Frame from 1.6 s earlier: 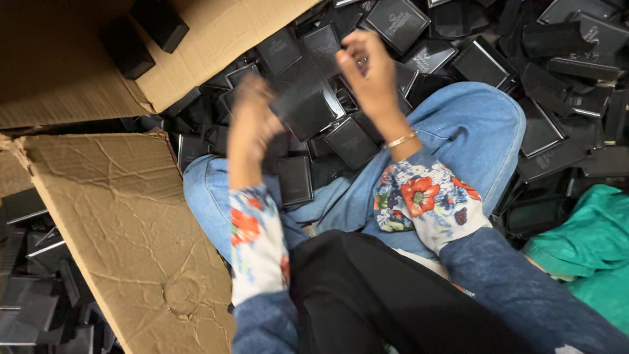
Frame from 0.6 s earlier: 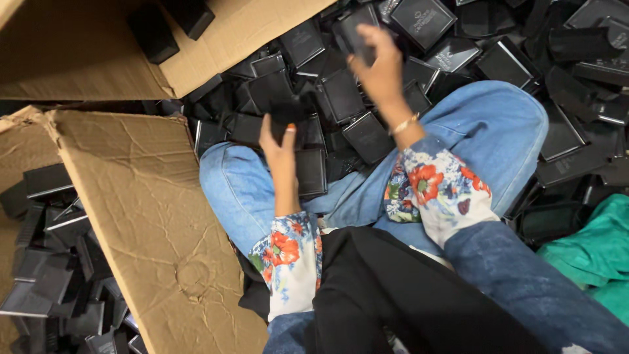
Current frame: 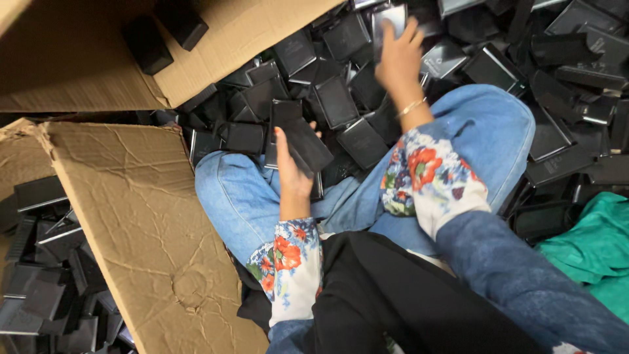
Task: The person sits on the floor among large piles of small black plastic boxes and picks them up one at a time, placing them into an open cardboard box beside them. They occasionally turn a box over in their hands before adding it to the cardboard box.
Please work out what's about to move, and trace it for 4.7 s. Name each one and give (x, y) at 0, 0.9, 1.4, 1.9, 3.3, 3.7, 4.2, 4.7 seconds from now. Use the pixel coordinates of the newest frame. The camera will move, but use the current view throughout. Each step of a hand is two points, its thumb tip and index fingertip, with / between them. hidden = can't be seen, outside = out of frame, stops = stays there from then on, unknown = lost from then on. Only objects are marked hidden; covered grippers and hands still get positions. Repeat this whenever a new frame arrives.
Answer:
black plastic box lid: (307, 148) (308, 153) (330, 140) (315, 145) hidden hidden hidden hidden
ribbed black box base: hidden (421, 28) (359, 65) (331, 153) hidden hidden hidden hidden
black plastic box lid: (336, 101) (336, 101) (336, 101) (336, 101) (336, 101) (324, 102) (312, 141) (314, 131)
left hand: (275, 132)/(300, 123) (286, 138)/(303, 130) (327, 142)/(309, 113) (311, 140)/(306, 123) (223, 65)/(203, 44) (308, 111)/(298, 96) (295, 128)/(308, 117) (305, 126)/(309, 113)
right hand: (388, 62)/(390, 20) (414, 60)/(424, 8) (348, 86)/(358, 39) (316, 139)/(309, 116) (388, 51)/(384, 53) (333, 105)/(344, 97) (382, 73)/(404, 59) (382, 78)/(397, 22)

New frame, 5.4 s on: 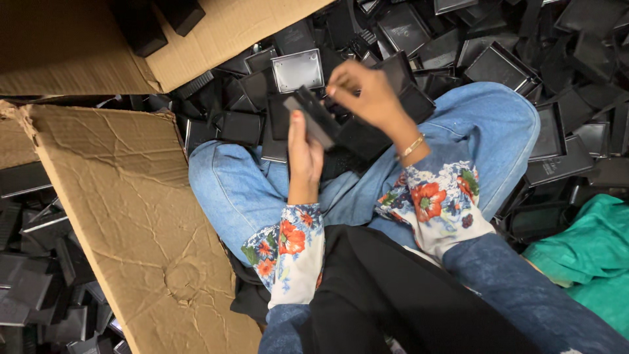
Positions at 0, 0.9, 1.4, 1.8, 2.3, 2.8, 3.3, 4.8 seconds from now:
black plastic box lid: (314, 118) (314, 120) (304, 122) (345, 138) (375, 107) (365, 123) (324, 126) hidden
ribbed black box base: hidden (325, 67) (312, 112) (350, 138) (381, 107) (371, 122) (327, 129) hidden
glossy black box lid: (298, 71) (298, 71) (298, 71) (298, 71) (298, 71) (298, 71) (298, 71) (261, 134)
left hand: (294, 114)/(305, 97) (304, 117)/(297, 95) (294, 118)/(289, 101) (329, 153)/(334, 113) (379, 155)/(362, 114) (359, 148)/(352, 119) (317, 132)/(296, 121) (236, 134)/(256, 112)
right hand: (332, 91)/(337, 78) (325, 92)/(329, 52) (314, 125)/(303, 92) (339, 82)/(311, 95) (384, 60)/(366, 87) (386, 65)/(372, 94) (358, 61)/(346, 70) (329, 151)/(327, 128)

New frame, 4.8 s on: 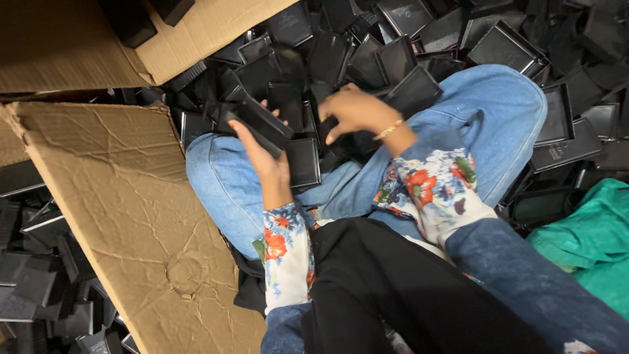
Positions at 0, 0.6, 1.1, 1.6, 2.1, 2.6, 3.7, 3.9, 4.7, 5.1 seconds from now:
glossy black box lid: (258, 124) (279, 133) (303, 117) (338, 135) (332, 122) (332, 106) hidden hidden hidden hidden
ribbed black box base: (330, 123) (298, 112) (317, 123) (344, 135) (338, 119) (336, 106) hidden hidden hidden hidden
small black plastic box: hidden hidden hidden hidden hidden hidden (359, 117) (337, 128) (276, 102) (296, 102)
left hand: (233, 125)/(252, 102) (264, 124)/(277, 106) (301, 112)/(295, 88) (333, 125)/(329, 104) (347, 148)/(327, 110) (337, 125)/(306, 96) (344, 153)/(323, 126) (343, 148)/(320, 121) (235, 129)/(227, 99) (314, 118)/(269, 88)
right hand: (328, 140)/(326, 116) (290, 119)/(295, 80) (313, 105)/(308, 79) (335, 94)/(323, 102) (343, 79)/(326, 101) (355, 50)/(347, 69) (357, 118)/(351, 96) (344, 123)/(331, 94) (304, 141)/(312, 111) (305, 138)/(298, 74)

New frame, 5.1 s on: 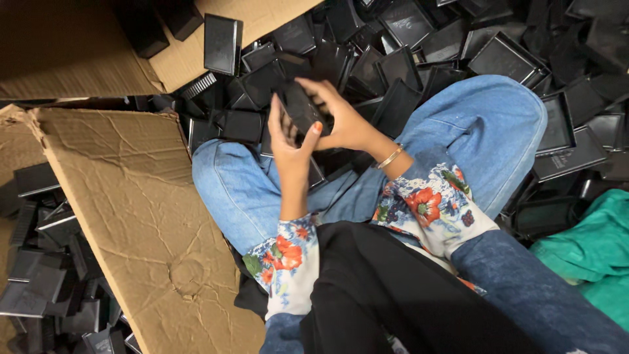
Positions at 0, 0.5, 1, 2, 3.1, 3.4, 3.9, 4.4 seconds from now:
small black plastic box: (300, 110) (294, 134) (313, 124) (353, 135) hidden hidden hidden hidden
left hand: (317, 126)/(274, 97) (279, 130)/(274, 103) (301, 125)/(295, 99) (356, 161)/(367, 117) (289, 110)/(279, 88) (318, 129)/(312, 108) (315, 130)/(310, 122) (312, 160)/(297, 146)
right hand: (309, 144)/(302, 83) (312, 132)/(308, 70) (315, 136)/(309, 96) (331, 82)/(320, 105) (374, 29)/(385, 11) (351, 66)/(353, 45) (308, 150)/(309, 82) (336, 97)/(365, 24)

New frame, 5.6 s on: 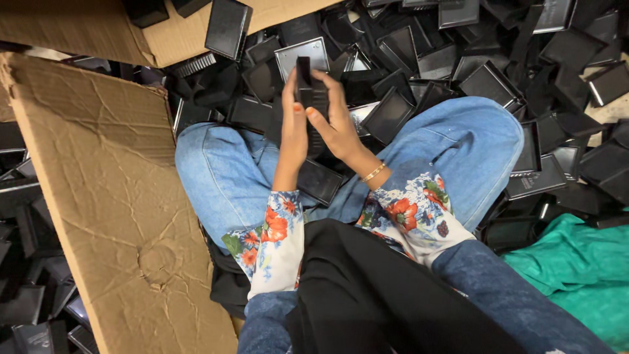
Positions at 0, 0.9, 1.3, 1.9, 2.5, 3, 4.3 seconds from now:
ribbed black plastic box: (313, 110) (350, 123) (358, 144) (349, 114) hidden hidden hidden
glossy black box lid: (300, 56) (300, 56) (300, 56) (300, 56) (300, 56) (290, 82) (276, 122)
left hand: (297, 107)/(295, 70) (341, 117)/(343, 97) (357, 146)/(353, 123) (357, 140)/(345, 118) (247, 46)/(235, 32) (290, 85)/(275, 71) (261, 123)/(248, 98)
right hand: (312, 110)/(321, 73) (346, 98)/(345, 82) (352, 100)/(345, 117) (378, 59)/(370, 78) (363, 60)/(358, 64) (302, 116)/(307, 95) (292, 148)/(278, 104)

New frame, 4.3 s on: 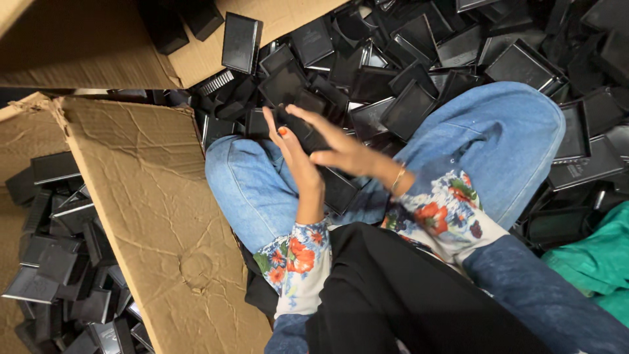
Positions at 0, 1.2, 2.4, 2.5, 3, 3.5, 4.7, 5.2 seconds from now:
shallow black plastic tray: (242, 43) (242, 43) (242, 43) (242, 43) (259, 7) outside hidden hidden
glossy black box lid: (293, 130) (365, 143) outside outside outside outside hidden hidden
black plastic box half: hidden hidden hidden hidden hidden hidden (322, 132) (292, 123)
black plastic box half: hidden hidden hidden hidden hidden hidden (393, 76) (386, 94)
left hand: (280, 131)/(268, 107) (363, 141)/(362, 119) (155, 38)/(149, 10) (193, 27)/(180, 5) (326, 4)/outside outside (320, 129)/(318, 107) (319, 127)/(279, 110)
right hand: (312, 154)/(295, 111) (364, 110)/(361, 128) (382, 51)/(375, 54) (372, 58)/(365, 59) (343, 86)/(345, 77) (335, 91)/(339, 79) (422, 71)/(413, 55) (394, 90)/(405, 60)

